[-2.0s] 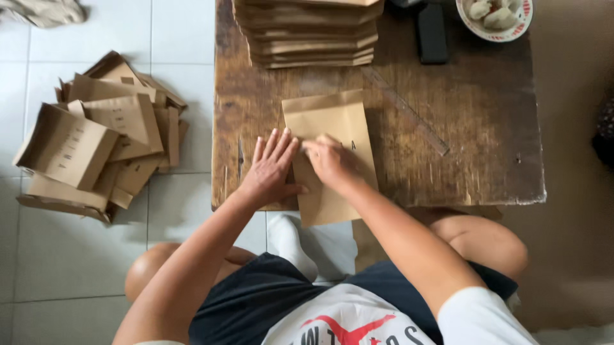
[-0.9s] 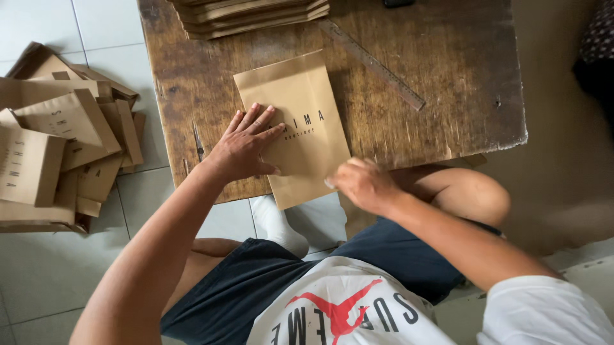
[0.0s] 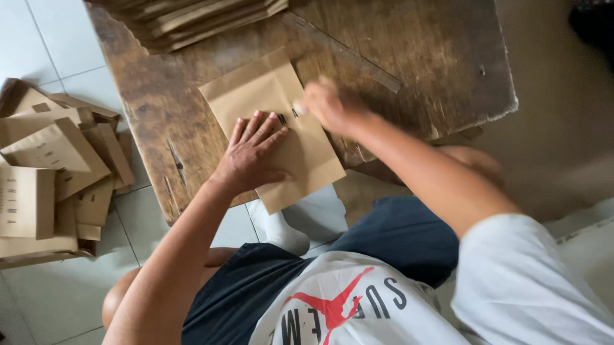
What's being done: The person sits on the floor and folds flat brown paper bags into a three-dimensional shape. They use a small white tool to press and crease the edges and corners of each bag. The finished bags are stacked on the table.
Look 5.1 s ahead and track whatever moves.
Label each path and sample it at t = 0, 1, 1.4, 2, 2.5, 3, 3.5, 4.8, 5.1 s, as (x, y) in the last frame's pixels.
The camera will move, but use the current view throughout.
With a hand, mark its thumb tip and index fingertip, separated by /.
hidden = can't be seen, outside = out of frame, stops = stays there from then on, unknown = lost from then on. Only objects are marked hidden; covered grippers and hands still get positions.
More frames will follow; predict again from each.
small white creasing tool: (298, 108) (332, 132) (291, 153) (307, 176) (313, 145) (271, 88) (307, 180) (300, 138) (287, 162)
brown printed paper bag: (272, 131) (248, 166) (228, 171) (230, 169) (231, 169) (228, 164) (225, 157) (229, 166) (217, 175)
left hand: (287, 182)/(287, 129) (277, 177)/(252, 149) (269, 161)/(271, 138) (289, 174)/(276, 133) (289, 174)/(275, 131) (283, 164)/(269, 121) (290, 174)/(268, 119) (264, 163)/(255, 145) (258, 159)/(258, 137)
right hand: (304, 101)/(307, 104) (324, 137)/(317, 125) (291, 157)/(284, 143) (295, 186)/(297, 151) (303, 152)/(307, 147) (267, 87)/(270, 84) (317, 180)/(312, 183) (296, 143)/(285, 130) (280, 165)/(272, 149)

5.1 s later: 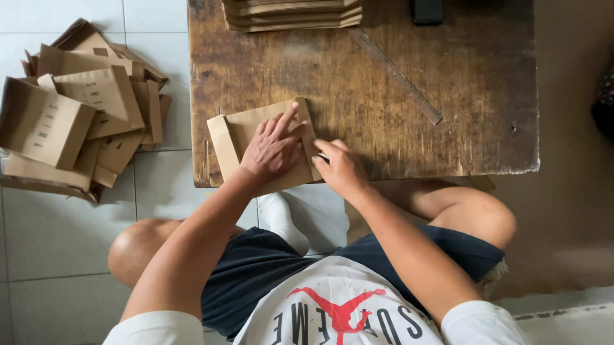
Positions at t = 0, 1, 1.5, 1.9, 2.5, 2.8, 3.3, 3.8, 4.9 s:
small white creasing tool: (322, 157) (322, 136) (302, 99) (326, 175) (295, 198) (302, 162) (191, 145) (315, 117) (341, 147)
brown printed paper bag: (264, 147) (270, 148) (264, 141) (263, 139) (270, 126) (250, 150) (18, 167) (66, 205) (66, 205)
brown printed paper bag: hidden hidden hidden hidden hidden hidden outside outside (278, 140)
left hand: (299, 146)/(307, 125) (308, 150)/(302, 116) (305, 153)/(297, 107) (311, 166)/(297, 108) (311, 156)/(308, 126) (258, 196)/(269, 186) (121, 147)/(91, 118) outside (306, 149)/(315, 132)
right hand: (316, 158)/(312, 142) (320, 137)/(322, 134) (306, 105)/(303, 105) (332, 169)/(326, 175) (298, 204)/(294, 202) (298, 161)/(299, 159) (187, 151)/(188, 145) (303, 117)/(310, 117) (332, 154)/(332, 131)

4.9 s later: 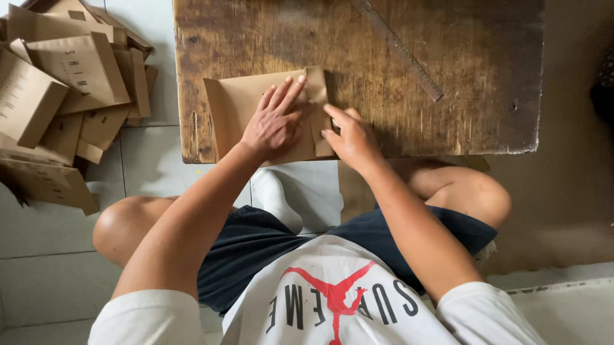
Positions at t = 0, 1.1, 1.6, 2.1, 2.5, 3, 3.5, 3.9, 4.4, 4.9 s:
small white creasing tool: (335, 125) (348, 130) (334, 135) (335, 132) (344, 118) (316, 61) (336, 144) (307, 161) (318, 112) (334, 111)
brown printed paper bag: (269, 116) (271, 116) (267, 117) (268, 115) (271, 114) (270, 112) (269, 108) (282, 109) (280, 101) (272, 118)
left hand: (298, 126)/(308, 107) (307, 120)/(307, 88) (308, 125)/(317, 103) (317, 135)/(316, 100) (319, 137)/(317, 101) (311, 135)/(313, 90) (315, 153)/(316, 99) (299, 131)/(296, 110) (306, 136)/(292, 95) (303, 121)/(305, 95)
right hand: (326, 132)/(326, 107) (339, 130)/(330, 116) (324, 138)/(329, 111) (324, 141)/(328, 112) (336, 124)/(339, 121) (314, 60)/(316, 57) (340, 146)/(336, 147) (310, 158)/(309, 160) (319, 117)/(321, 120) (330, 115)/(326, 102)

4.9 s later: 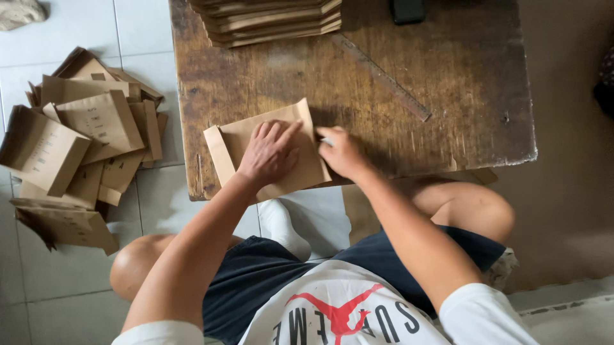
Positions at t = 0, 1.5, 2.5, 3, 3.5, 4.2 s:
small white creasing tool: (326, 141) (291, 97) (192, 171) outside (299, 60) (354, 133)
brown printed paper bag: (268, 153) (264, 153) (139, 168) (78, 162) stops
brown printed paper bag: hidden hidden outside outside outside (283, 146)
left hand: (298, 152)/(297, 129) (297, 159)/(288, 112) (187, 190)/(174, 155) (194, 30)/outside (243, 1)/outside (301, 160)/(300, 144)
right hand: (323, 145)/(318, 133) (290, 95)/(291, 92) (195, 172)/(196, 169) outside outside (348, 136)/(344, 121)

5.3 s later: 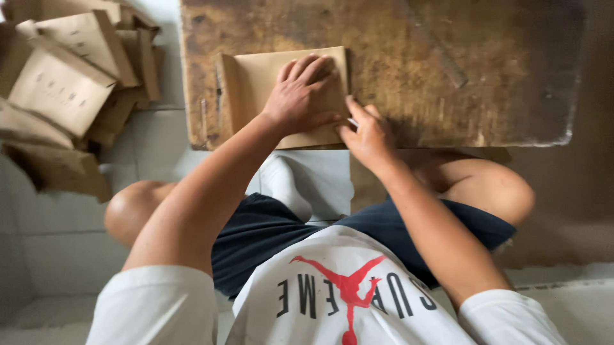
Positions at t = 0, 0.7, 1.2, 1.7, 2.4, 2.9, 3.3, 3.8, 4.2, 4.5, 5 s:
small white creasing tool: (352, 123) (352, 112) (341, 37) (360, 123) (346, 104) (366, 107) (342, 137) (339, 132) (340, 69) (324, 57) (346, 137)
brown printed paper bag: (284, 99) (285, 101) (285, 90) (305, 92) (304, 91) (291, 118) (285, 118) (284, 117) (283, 116) (281, 100) (281, 101)
left hand: (338, 119)/(335, 72) (332, 130)/(334, 73) (326, 118)/(330, 60) (337, 143)/(338, 125) (316, 127)/(314, 99) (318, 118)/(317, 95) (325, 122)/(329, 98) (330, 124)/(330, 96) (327, 124)/(329, 91) (324, 110)/(324, 68) (328, 126)/(337, 79)
right hand: (342, 128)/(348, 97) (350, 113)/(352, 112) (337, 40)/(337, 39) (360, 127)/(356, 122) (349, 106)/(352, 111) (360, 105)/(360, 95) (336, 137)/(339, 112) (336, 132)/(338, 111) (334, 66)/(339, 70) (326, 58)/(327, 57) (351, 144)/(344, 143)

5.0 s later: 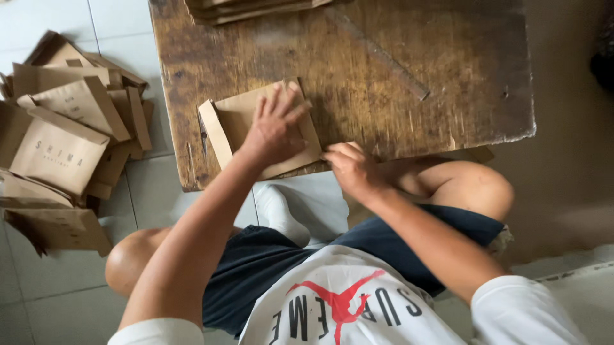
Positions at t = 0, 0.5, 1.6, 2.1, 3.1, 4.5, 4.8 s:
small white creasing tool: (325, 155) (233, 188) (340, 107) (319, 141) (328, 119) (318, 84) (313, 159)
brown printed paper bag: (260, 131) (104, 124) (49, 121) stops
brown printed paper bag: hidden hidden (264, 43) (263, 134) (267, 136) (274, 130) (271, 122)
left hand: (308, 148)/(309, 105) (193, 106)/(190, 102) (262, 97)/(266, 92) (297, 145)/(305, 122) (318, 152)/(311, 115) (299, 165)/(297, 137) (290, 132)/(287, 129)
right hand: (331, 161)/(325, 161) (230, 190)/(230, 189) (328, 119)/(330, 117) (319, 145)/(314, 127) (323, 121)/(324, 115) (315, 90)/(316, 87) (310, 160)/(319, 165)

